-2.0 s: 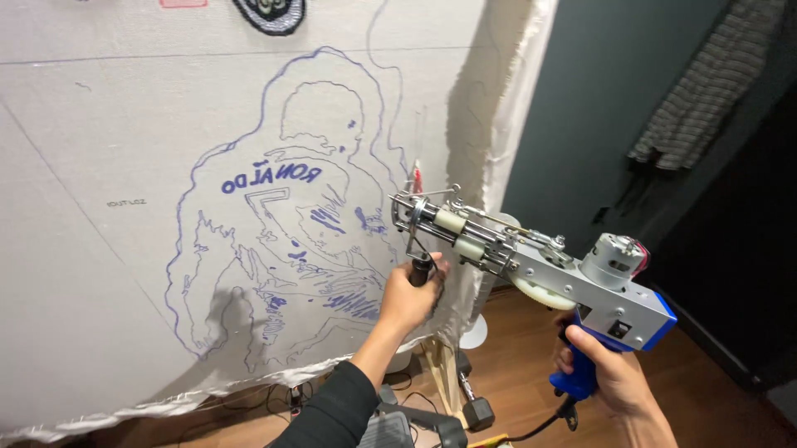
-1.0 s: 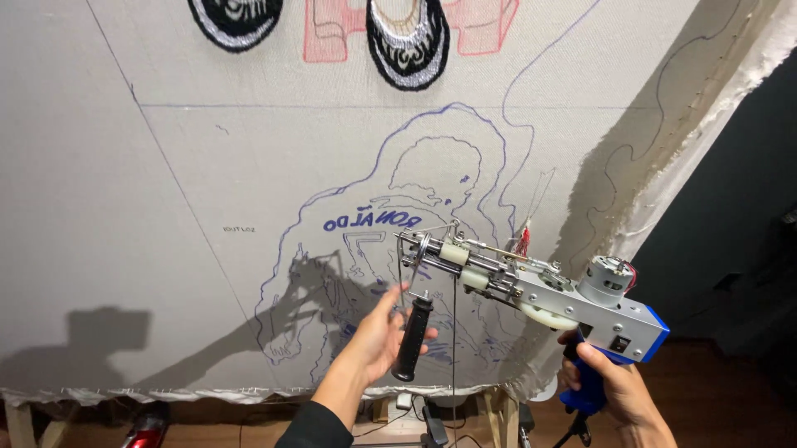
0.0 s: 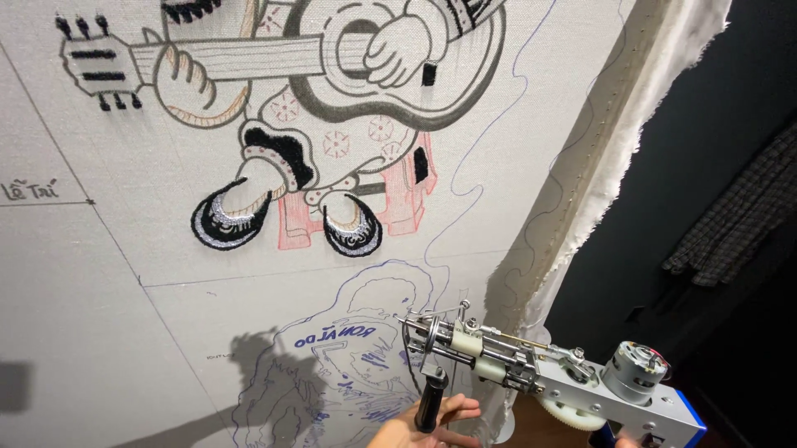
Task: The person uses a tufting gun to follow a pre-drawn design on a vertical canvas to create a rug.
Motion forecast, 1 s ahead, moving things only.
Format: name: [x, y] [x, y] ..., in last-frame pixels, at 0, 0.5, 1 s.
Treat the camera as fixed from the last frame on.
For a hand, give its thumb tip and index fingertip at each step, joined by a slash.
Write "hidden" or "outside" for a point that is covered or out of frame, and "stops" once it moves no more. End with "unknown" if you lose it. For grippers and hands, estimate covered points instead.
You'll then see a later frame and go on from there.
blue and silver tufting gun: [526, 355] [544, 350] [511, 351]
left hand: [442, 420]/[464, 406] [414, 400]/[426, 413] [398, 367]/[410, 358]

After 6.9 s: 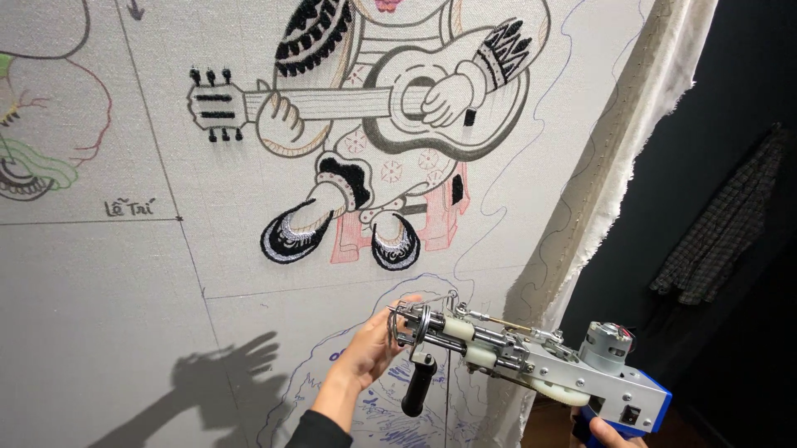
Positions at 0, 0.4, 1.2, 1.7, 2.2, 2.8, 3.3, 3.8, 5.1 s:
blue and silver tufting gun: [548, 367] [553, 362] [546, 355] [548, 358] [560, 362] [560, 361] [561, 362] [555, 363] [533, 350]
left hand: [402, 314]/[416, 306] [451, 334]/[445, 355] [456, 337]/[458, 349] [422, 327]/[427, 322] [395, 316]/[397, 291] [387, 311]/[395, 299] [386, 304]/[396, 311] [382, 298]/[397, 311] [407, 346]/[434, 355]
right hand: [595, 419]/[592, 393] [603, 418]/[583, 409] [592, 409]/[575, 400] [594, 412]/[580, 405] [602, 415]/[586, 408] [599, 414]/[583, 407] [600, 414]/[584, 407] [599, 417]/[580, 409] [566, 402]/[566, 404]

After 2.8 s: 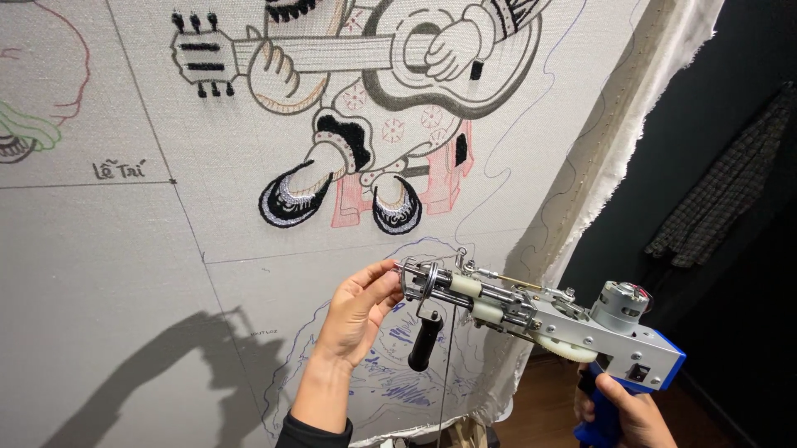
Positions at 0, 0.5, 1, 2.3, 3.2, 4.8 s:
blue and silver tufting gun: [560, 326] [562, 326] [556, 327] [536, 315] [480, 332] [482, 356]
left hand: [388, 278]/[396, 265] [386, 270]/[397, 277] [381, 264]/[397, 277] [408, 313]/[435, 321] [401, 330]/[394, 353] [408, 339]/[399, 363]
right hand: [599, 377]/[582, 369] [600, 376]/[583, 369] [599, 379]/[579, 372] [567, 366]/[567, 367] [548, 363]/[522, 357] unknown

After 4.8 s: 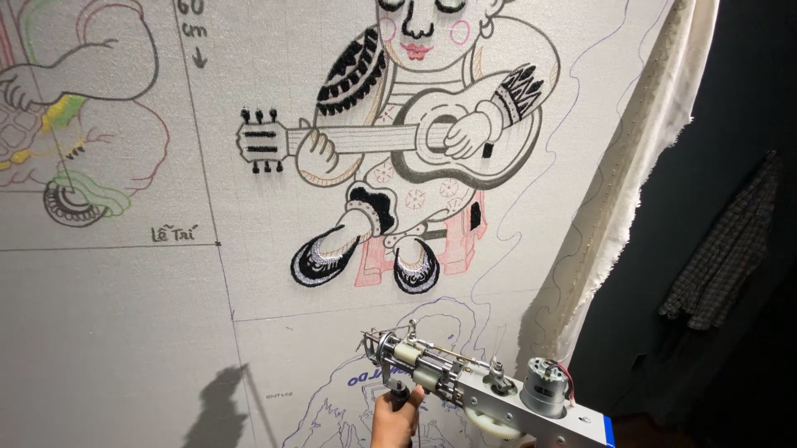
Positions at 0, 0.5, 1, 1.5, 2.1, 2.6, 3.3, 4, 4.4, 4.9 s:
blue and silver tufting gun: [492, 404] [482, 404] [499, 364] [506, 329] [506, 303] [506, 297] [504, 295] [507, 315] [504, 311] [502, 307]
left hand: [421, 387]/[412, 411] [418, 389]/[410, 409] [432, 348]/[418, 372] [440, 307]/[426, 324] [439, 278]/[427, 286] [437, 275]/[426, 284] [436, 275]/[423, 278] [439, 295]/[422, 289] [438, 291]/[424, 292] [435, 286]/[422, 288]

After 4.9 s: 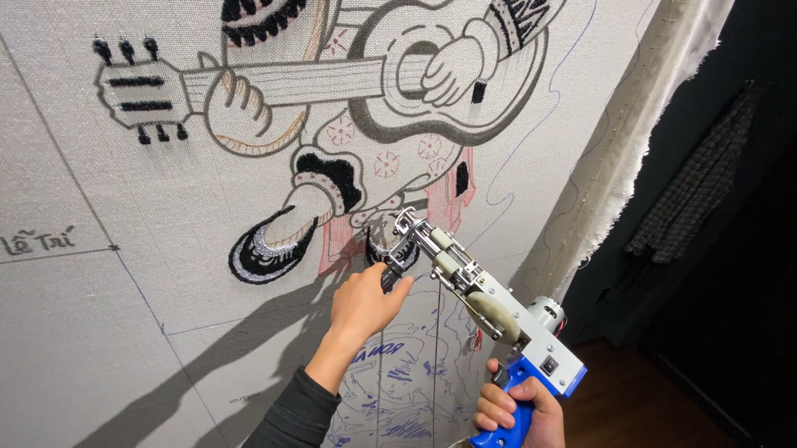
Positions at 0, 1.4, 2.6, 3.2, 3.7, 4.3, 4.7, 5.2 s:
blue and silver tufting gun: [496, 304] [473, 328] [519, 317] [505, 287] stops
left hand: [410, 281]/[390, 279] [389, 303]/[368, 326] [426, 281]/[405, 292] [411, 262]/[394, 264] stops
right hand: [515, 388]/[493, 368] [489, 403]/[491, 382] [525, 405]/[511, 378] [510, 375]/[487, 349] [510, 368]/[484, 343] [513, 368]/[487, 343] [510, 365]/[487, 342] [516, 369]/[492, 345]

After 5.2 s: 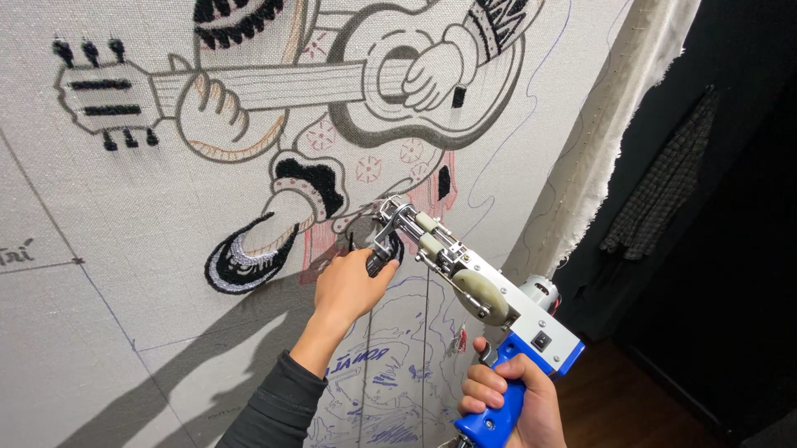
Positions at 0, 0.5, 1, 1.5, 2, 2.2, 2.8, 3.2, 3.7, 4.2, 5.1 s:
blue and silver tufting gun: [486, 286] [483, 284] [484, 281] [469, 264] [457, 267] [457, 267] [452, 267] [457, 268] stops
left hand: [393, 264]/[376, 267] [394, 263]/[376, 268] [393, 261]/[374, 268] [380, 246]/[360, 250] [372, 240]/[346, 239] [373, 241]/[347, 240] [370, 238]/[343, 237] [372, 236]/[345, 237] stops
right hand: [502, 366]/[478, 344] [499, 363]/[475, 341] [500, 358]/[475, 336] [475, 333]/[457, 315] [456, 327]/[444, 316] [455, 330]/[443, 320] [444, 330]/[433, 319] [456, 329]/[445, 320] [461, 329]/[450, 320] stops

